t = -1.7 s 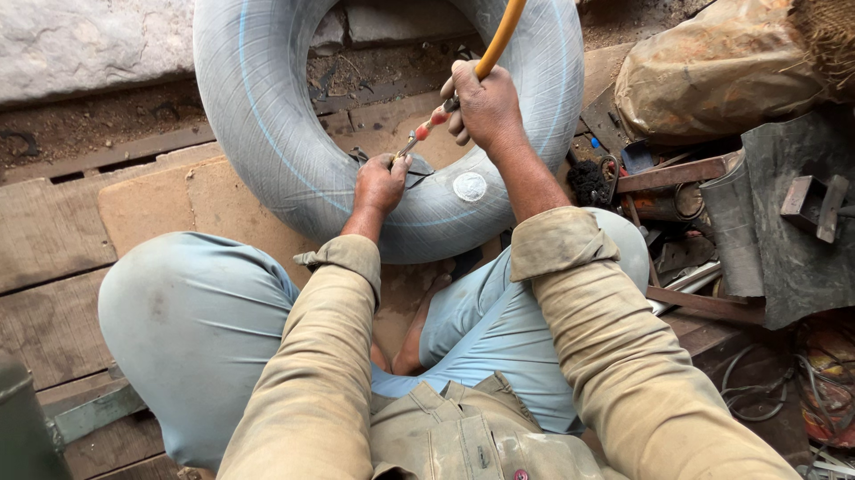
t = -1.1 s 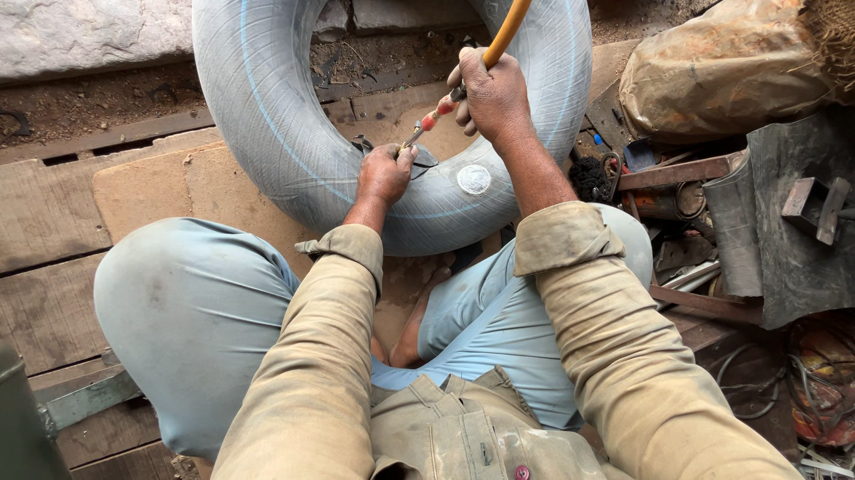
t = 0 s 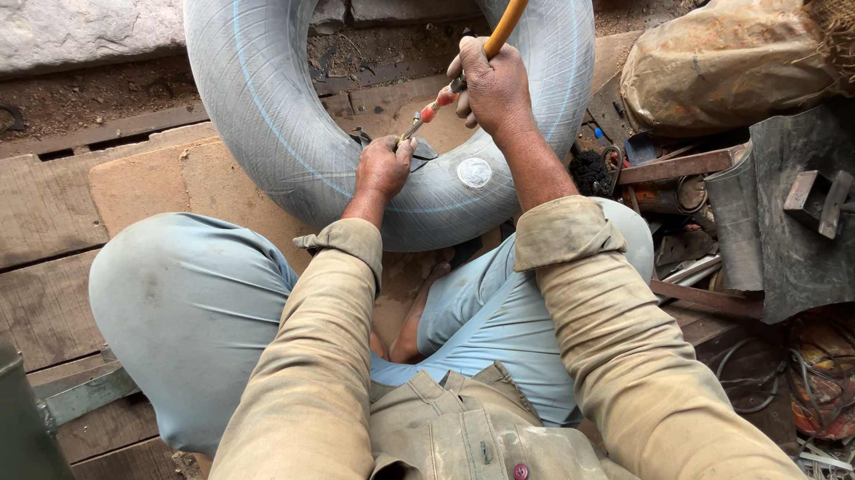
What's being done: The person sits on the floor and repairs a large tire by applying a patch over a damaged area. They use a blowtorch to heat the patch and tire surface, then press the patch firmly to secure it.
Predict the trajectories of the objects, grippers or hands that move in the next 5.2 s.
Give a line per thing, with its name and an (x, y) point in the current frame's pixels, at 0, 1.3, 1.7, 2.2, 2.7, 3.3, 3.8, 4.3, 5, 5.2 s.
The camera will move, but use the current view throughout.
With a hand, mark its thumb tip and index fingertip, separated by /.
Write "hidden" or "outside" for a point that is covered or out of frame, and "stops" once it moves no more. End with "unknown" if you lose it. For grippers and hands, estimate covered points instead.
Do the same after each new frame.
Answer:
yellow air hose with red and brass nozzle: (454, 88) (455, 84) (456, 83) (454, 83) (455, 82) (458, 82) (459, 80) (457, 75) (490, 91) (489, 89)
left hand: (411, 139)/(404, 153) (412, 137)/(404, 149) (412, 137)/(403, 148) (412, 136)/(404, 148) (412, 136)/(402, 149) (410, 135)/(402, 146) (408, 133)/(400, 145) (407, 131)/(399, 141) (434, 145)/(420, 145) (440, 150)/(419, 146)
right hand: (466, 36)/(455, 73) (467, 32)/(455, 69) (467, 31)/(455, 69) (466, 31)/(455, 68) (468, 31)/(455, 68) (469, 31)/(456, 66) (463, 33)/(453, 69) (456, 38)/(448, 71) (539, 162)/(538, 150) (517, 213)/(514, 207)

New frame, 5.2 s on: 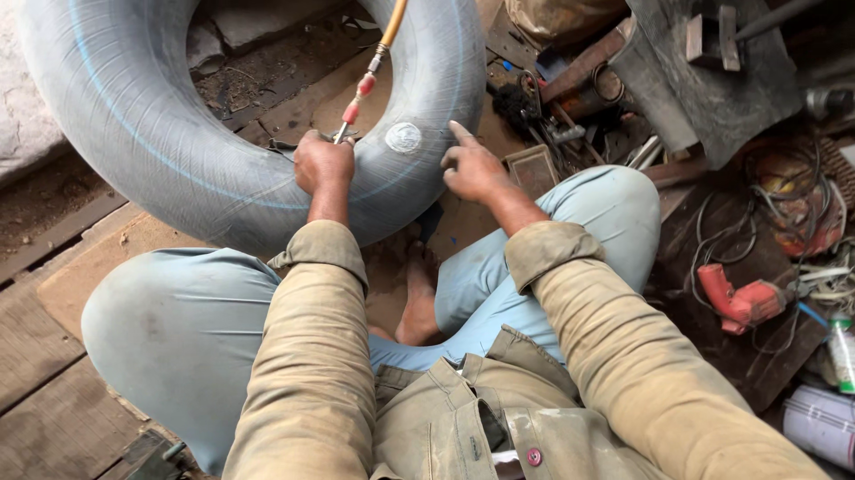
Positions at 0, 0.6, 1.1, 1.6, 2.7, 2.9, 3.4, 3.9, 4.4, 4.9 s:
yellow air hose with red and brass nozzle: (374, 65) (370, 71) (364, 68) (357, 67) stops
left hand: (350, 142)/(329, 146) (352, 144)/(330, 149) (368, 143)/(348, 125) (426, 180)/(417, 132) (435, 184)/(428, 126) (434, 186)/(427, 126) (422, 167)/(423, 128) (425, 166)/(425, 127) (429, 173)/(425, 146) (429, 173)/(427, 144)
right hand: (450, 174)/(446, 170) (441, 199)/(436, 191) (432, 198)/(427, 185) (438, 194)/(434, 186) (466, 142)/(465, 137) (463, 142)/(463, 137) (446, 145)/(453, 143) (443, 123)/(454, 114) (370, 119)/(371, 109) (327, 199)/(318, 164)

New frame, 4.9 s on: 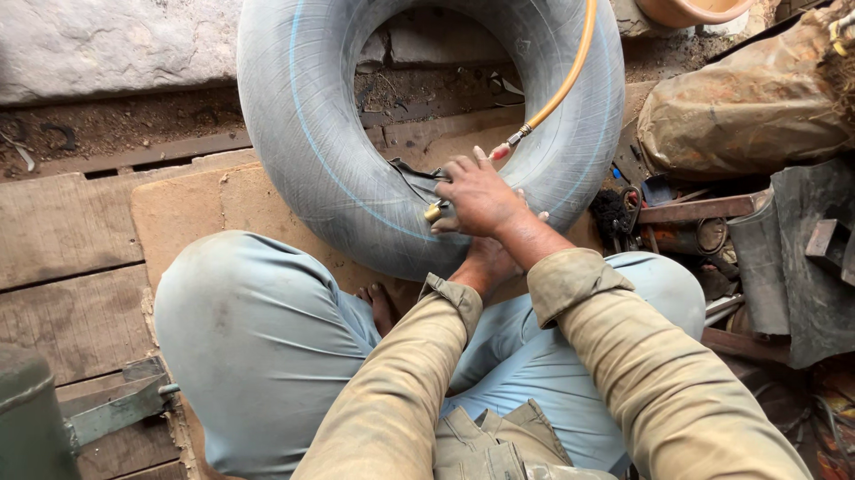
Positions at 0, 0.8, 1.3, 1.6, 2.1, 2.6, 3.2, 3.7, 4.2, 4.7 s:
yellow air hose with red and brass nozzle: (516, 139) (548, 93) (525, 94) (535, 93) (533, 106) (526, 113) (518, 116) (514, 116) (509, 118) (507, 118)
left hand: (532, 246)/(540, 219) (515, 268)/(530, 214) (515, 258)/(527, 207) (517, 261)/(529, 205) (530, 234)/(533, 224) (529, 240)/(536, 210) (525, 246)/(532, 216) (533, 243)/(547, 210) (538, 245)/(549, 213) (540, 248)/(549, 215)
right hand: (437, 233)/(442, 198) (454, 177)/(461, 170) (436, 174)/(442, 171) (437, 172)/(444, 172) (441, 172)/(444, 175) (441, 175)/(443, 176) stops

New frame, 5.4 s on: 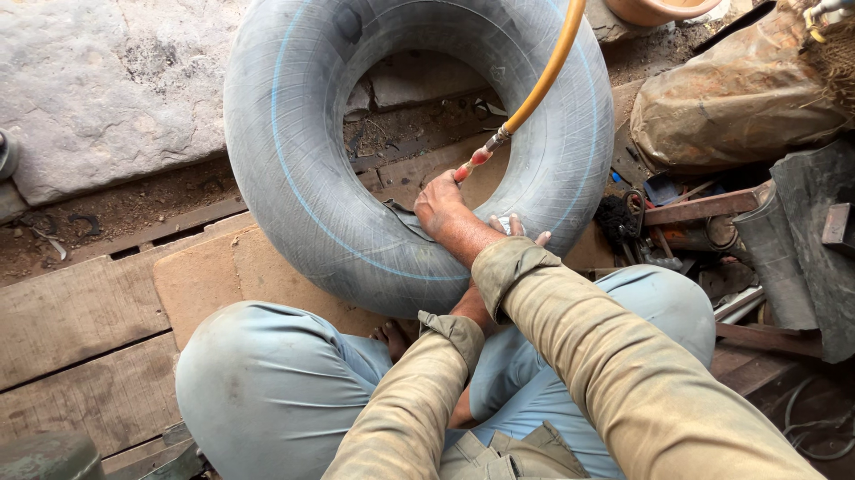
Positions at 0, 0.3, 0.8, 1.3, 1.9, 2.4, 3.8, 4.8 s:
yellow air hose with red and brass nozzle: (493, 144) (492, 144) (496, 143) (494, 143) (497, 138) (603, 124) (611, 157) (631, 181)
left hand: (545, 268)/(547, 234) (542, 265)/(547, 234) (544, 271)/(546, 236) (547, 270)/(548, 237) (544, 270)/(546, 238) (541, 305)/(564, 240) (531, 291)/(552, 231) (487, 284)/(509, 231)
right hand: (442, 213)/(442, 207) (439, 209)/(440, 205) (436, 212)/(437, 204) (436, 211)/(437, 206) (438, 209)/(441, 205) (568, 194)/(553, 193) (608, 199)/(612, 184) (538, 215)/(538, 235)

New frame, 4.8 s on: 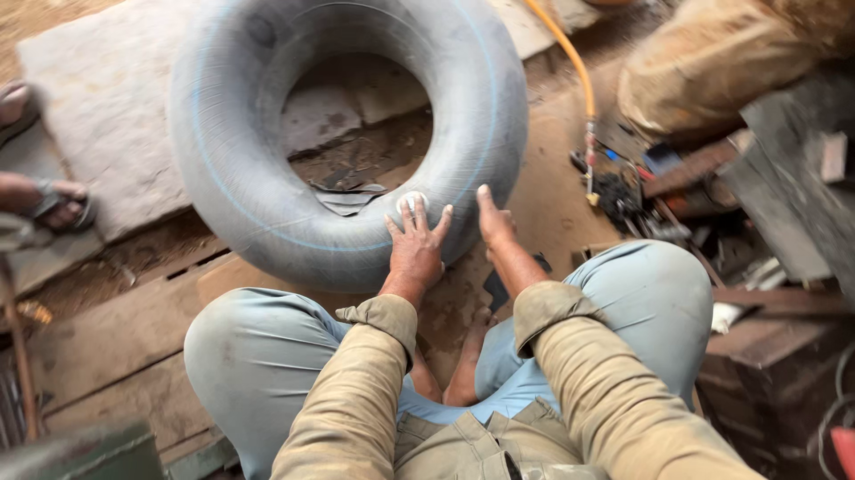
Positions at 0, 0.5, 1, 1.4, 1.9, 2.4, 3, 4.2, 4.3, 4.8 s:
left hand: (438, 259)/(448, 205) (448, 242)/(448, 209) (459, 249)/(448, 220) (458, 257)/(447, 215) (455, 247)/(447, 209) (446, 249)/(451, 207) (447, 252)/(450, 206) (440, 213)/(401, 179) (439, 216)/(404, 184) (440, 218)/(421, 191)
right hand: (481, 188)/(499, 210) (452, 199)/(468, 169) (455, 194)/(470, 177) (448, 204)/(461, 183) (450, 212)/(457, 182) (466, 183)/(497, 170) (515, 179)/(505, 194) (360, 142)/(363, 138) (361, 154)/(365, 148) (352, 165)/(354, 162)

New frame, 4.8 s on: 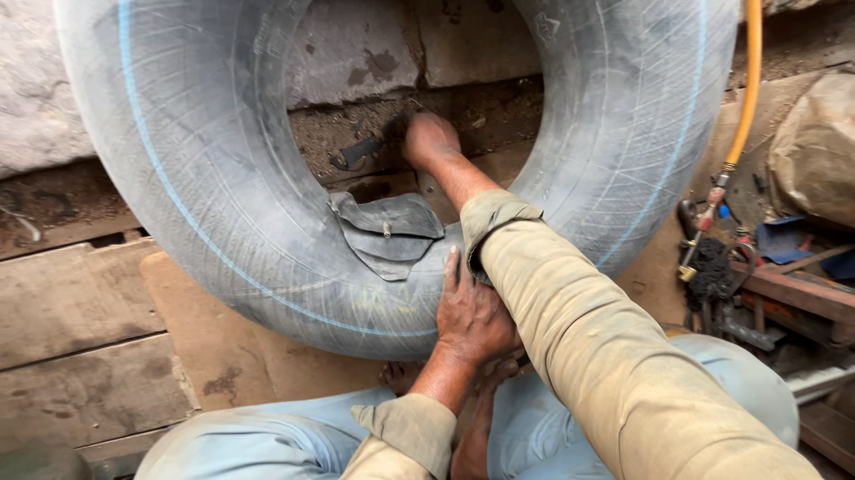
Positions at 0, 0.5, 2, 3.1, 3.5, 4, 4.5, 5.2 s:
small thin twig: (413, 108) (457, 126) (608, 293) (591, 280) (590, 293) (581, 298) (584, 298) (603, 287)
left hand: (538, 311)/(518, 254) (556, 313)/(509, 240) (563, 293)/(512, 232) (566, 289)/(517, 229) stops
right hand: (413, 139)/(416, 132) (455, 132)/(460, 127) (625, 296)/(623, 284) (601, 287)/(597, 271) (609, 294)/(605, 283) (610, 299)/(603, 282) (613, 292)/(612, 278) (614, 283)/(608, 285)

